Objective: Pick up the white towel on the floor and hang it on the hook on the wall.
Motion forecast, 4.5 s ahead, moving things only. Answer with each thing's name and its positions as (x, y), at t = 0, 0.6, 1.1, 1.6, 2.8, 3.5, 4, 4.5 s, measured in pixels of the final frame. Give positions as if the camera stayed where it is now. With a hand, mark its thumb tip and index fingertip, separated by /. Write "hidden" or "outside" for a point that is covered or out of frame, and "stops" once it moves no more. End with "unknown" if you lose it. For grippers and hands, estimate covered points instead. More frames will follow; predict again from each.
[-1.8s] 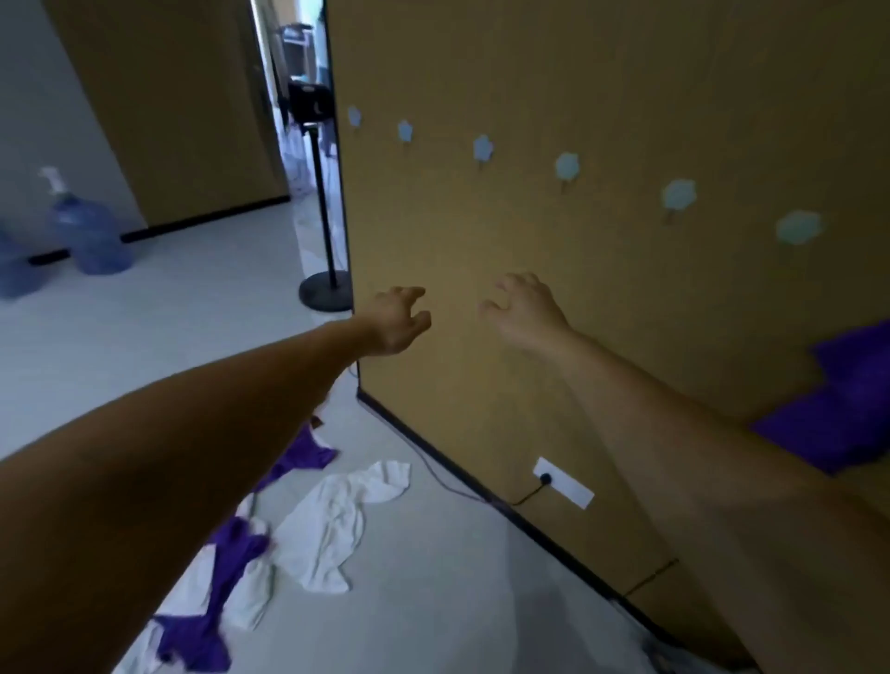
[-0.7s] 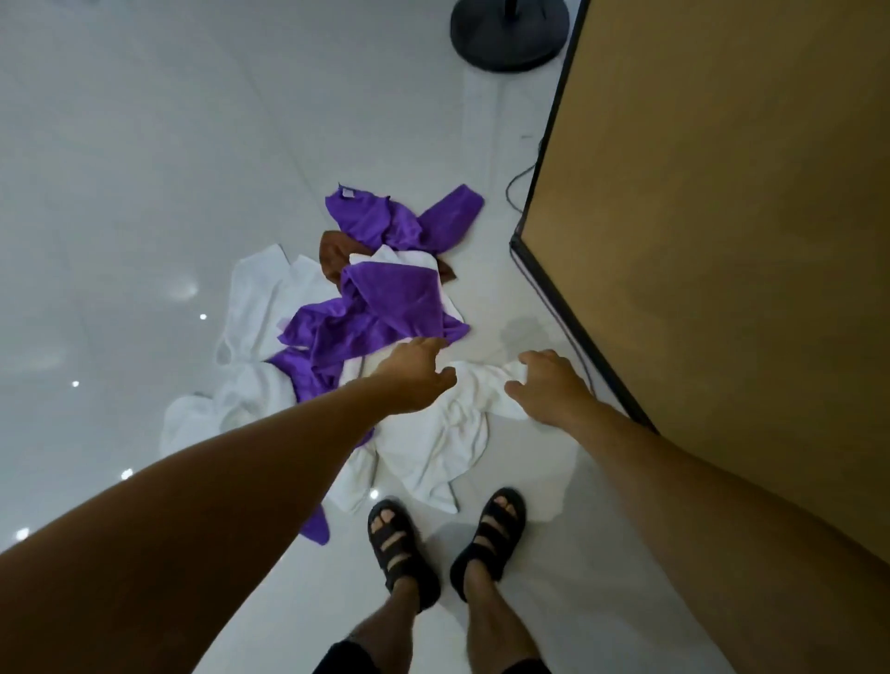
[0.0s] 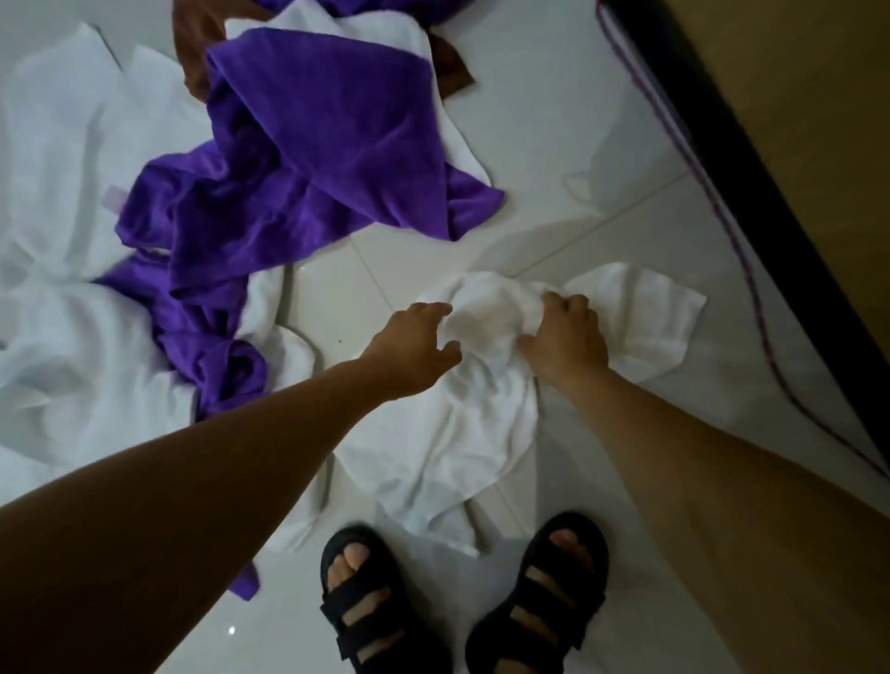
white towel: (480, 389) (523, 503) hidden hidden hidden hidden hidden hidden
left hand: (459, 341)/(447, 299) (578, 411)/(537, 360) unknown
right hand: (524, 335)/(548, 300) (585, 330)/(601, 296) unknown

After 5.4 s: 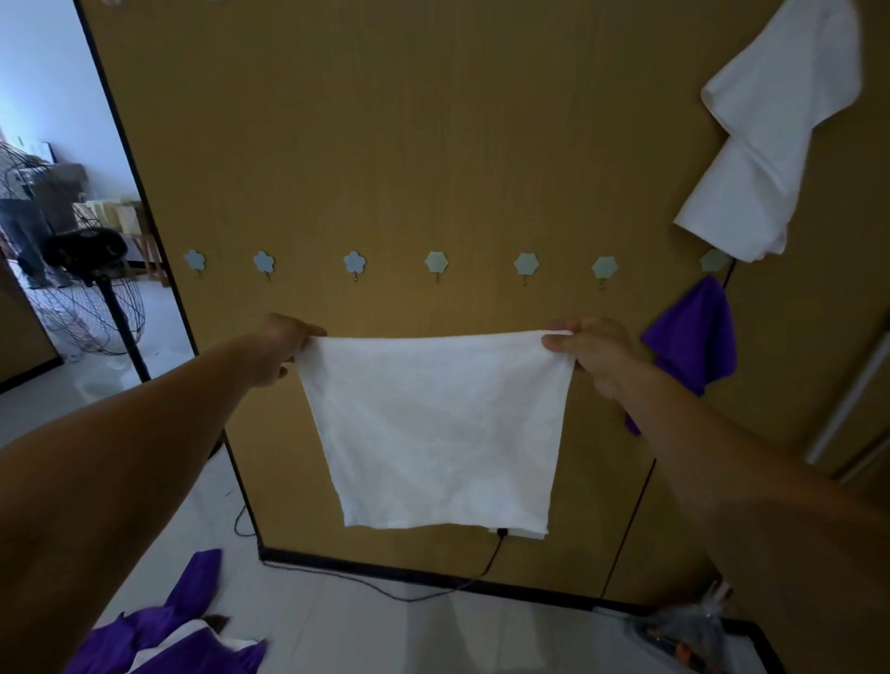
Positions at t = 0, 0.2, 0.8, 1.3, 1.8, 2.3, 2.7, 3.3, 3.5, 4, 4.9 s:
white towel: (439, 428) (443, 418) (454, 416) (450, 412) (435, 437) (449, 451) (460, 401) (469, 380) (483, 369) (579, 272) (639, 134)
left hand: (310, 335)/(327, 335) (312, 331)/(332, 335) (368, 323)/(353, 340) (371, 306)/(343, 332) (368, 320)/(343, 342) (370, 349)/(347, 367) (366, 312)/(363, 322) (399, 251)/(418, 260) (466, 236)/(447, 254) (529, 172)/(533, 177) outside/(633, 13)
right hand: (540, 342)/(546, 329) (548, 328)/(552, 322) (577, 309)/(582, 319) (591, 319)/(589, 331) (585, 334)/(584, 337) (582, 352)/(590, 361) (595, 314)/(595, 321) (558, 255)/(575, 270) (587, 232)/(599, 244) (661, 168)/(652, 158) outside/(698, 2)

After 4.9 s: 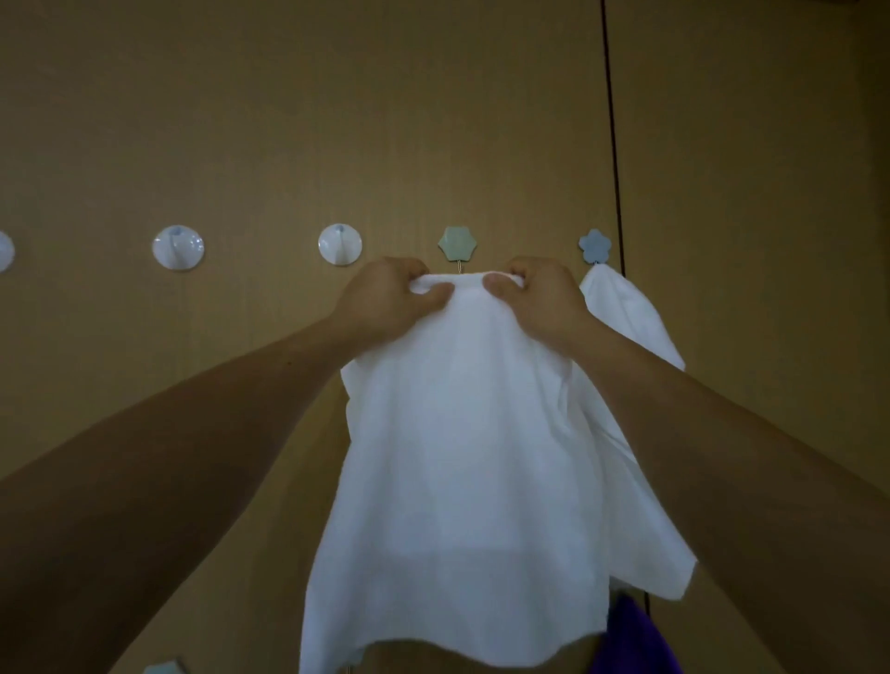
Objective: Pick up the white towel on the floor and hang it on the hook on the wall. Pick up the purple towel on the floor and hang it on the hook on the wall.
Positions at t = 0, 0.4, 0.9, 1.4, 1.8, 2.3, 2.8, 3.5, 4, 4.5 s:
white towel: (466, 472) (455, 426) (461, 423) (471, 433) (470, 429) (459, 414) stops
left hand: (447, 283)/(425, 301) (441, 242)/(422, 245) (454, 279)/(431, 289) (452, 287)/(451, 290) (436, 297)/(442, 273) (429, 343)/(425, 309) (385, 549)/(365, 482) unknown
right hand: (488, 274)/(496, 290) (478, 238)/(490, 251) (471, 273)/(473, 274) (480, 293)/(482, 309) (501, 289)/(494, 276) (495, 333)/(498, 313) (469, 504)/(467, 457) unknown

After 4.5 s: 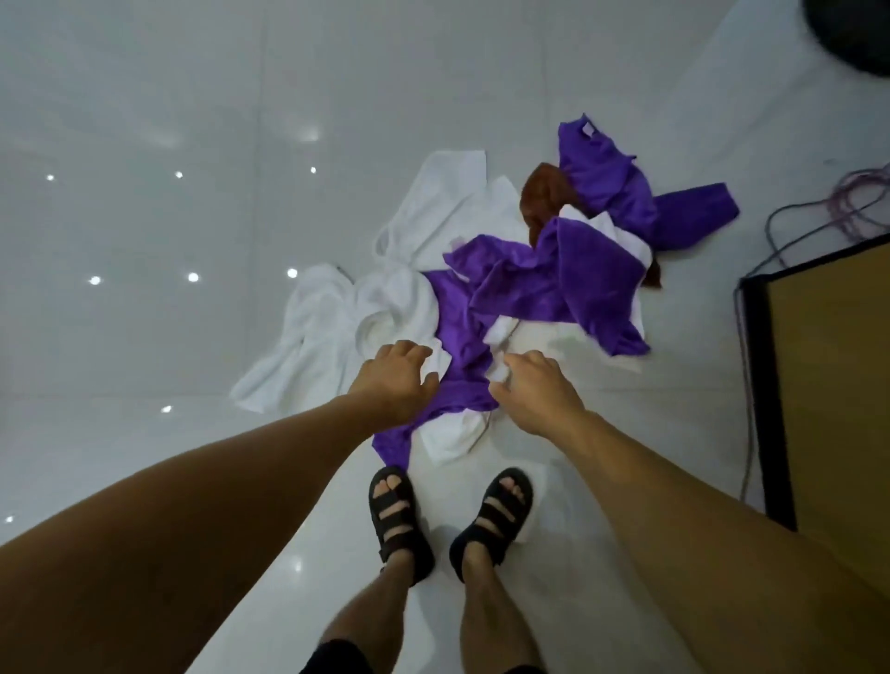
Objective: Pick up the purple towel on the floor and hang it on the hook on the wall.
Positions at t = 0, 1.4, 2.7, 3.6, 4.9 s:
purple towel: (445, 397) (580, 220) hidden hidden hidden
left hand: (434, 372)/(427, 347) (536, 174)/(544, 144) unknown
right hand: (495, 383)/(507, 360) (663, 213)/(710, 177) unknown

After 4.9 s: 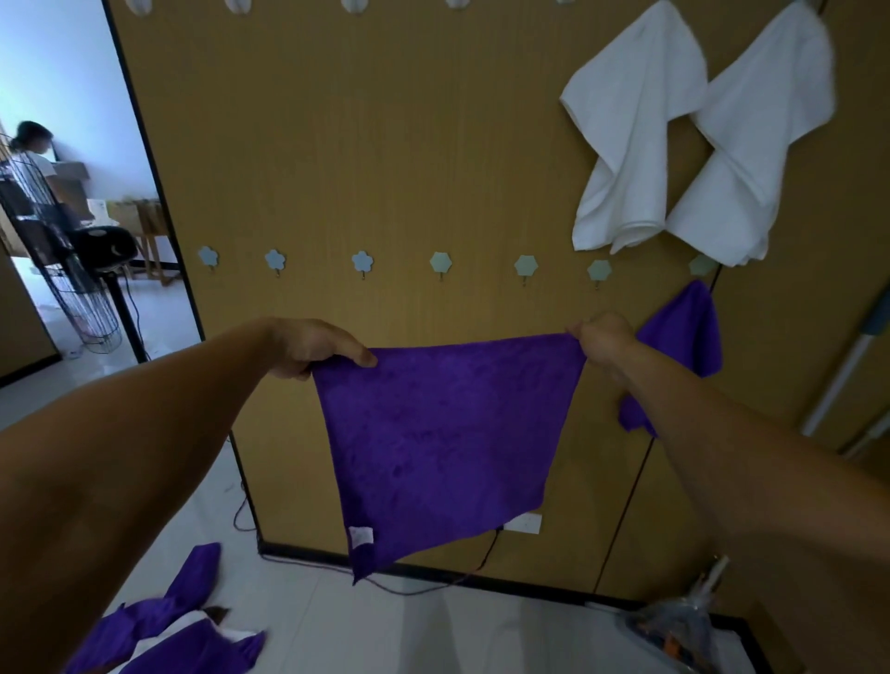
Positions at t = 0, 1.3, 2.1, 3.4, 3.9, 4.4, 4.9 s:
purple towel: (442, 438) (560, 428) (590, 412) (577, 357) (579, 360) (578, 356) (589, 352)
left hand: (372, 371)/(368, 370) (472, 315)/(483, 324) (601, 326)/(594, 339) (582, 293)/(575, 302) (582, 303)/(580, 300) (578, 322)/(569, 308) (502, 342)/(485, 326)
right hand: (574, 326)/(572, 336) (665, 351)/(642, 336) (654, 332)/(652, 335) (606, 289)/(615, 292) (609, 302)/(600, 299) (615, 314)/(615, 307) (541, 333)/(540, 321)

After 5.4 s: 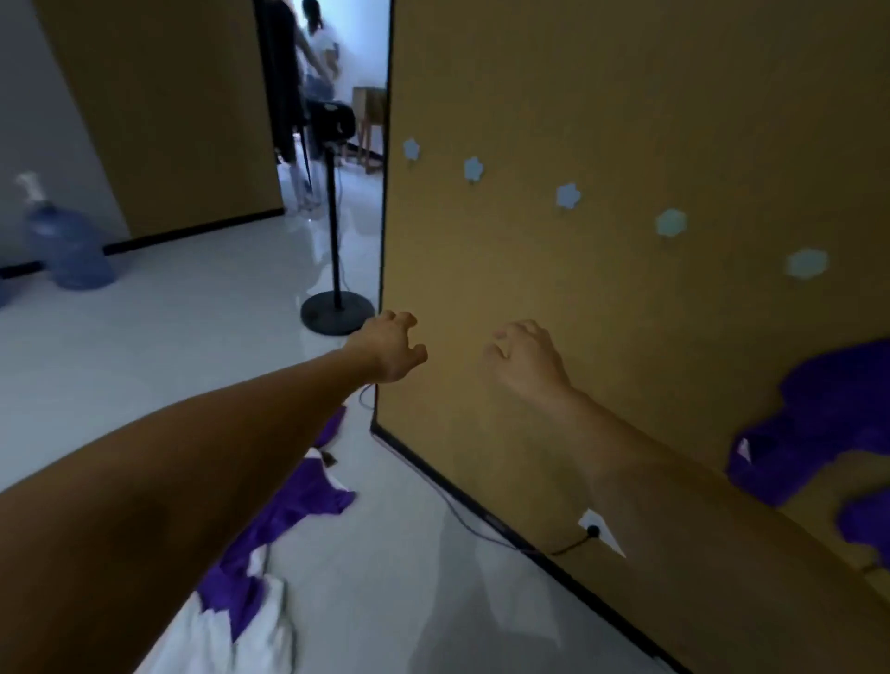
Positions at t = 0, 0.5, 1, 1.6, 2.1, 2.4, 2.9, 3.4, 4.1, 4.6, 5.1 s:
purple towel: (289, 503) (289, 503) (289, 503) (289, 503) (289, 503) (256, 521) (241, 482) (209, 375) (277, 336) (330, 379) (395, 399)
left hand: (426, 348)/(410, 320) (217, 414)/(192, 398) (159, 453)/(139, 448) (219, 454)/(210, 458) (239, 513)/(228, 513) (239, 527)/(229, 526) (238, 475)/(219, 460) (195, 375)/(203, 377) (250, 241)/(271, 254) (311, 287)/(304, 300) (314, 294)/(335, 304)
right hand: (490, 345)/(496, 338) (287, 379)/(292, 365) (219, 413)/(226, 399) (255, 443)/(260, 437) (260, 504)/(268, 479) (274, 510)/(273, 485) (243, 444)/(244, 452) (206, 303)/(195, 298) (298, 263)/(284, 297) (409, 289)/(414, 280) (464, 355)/(478, 334)

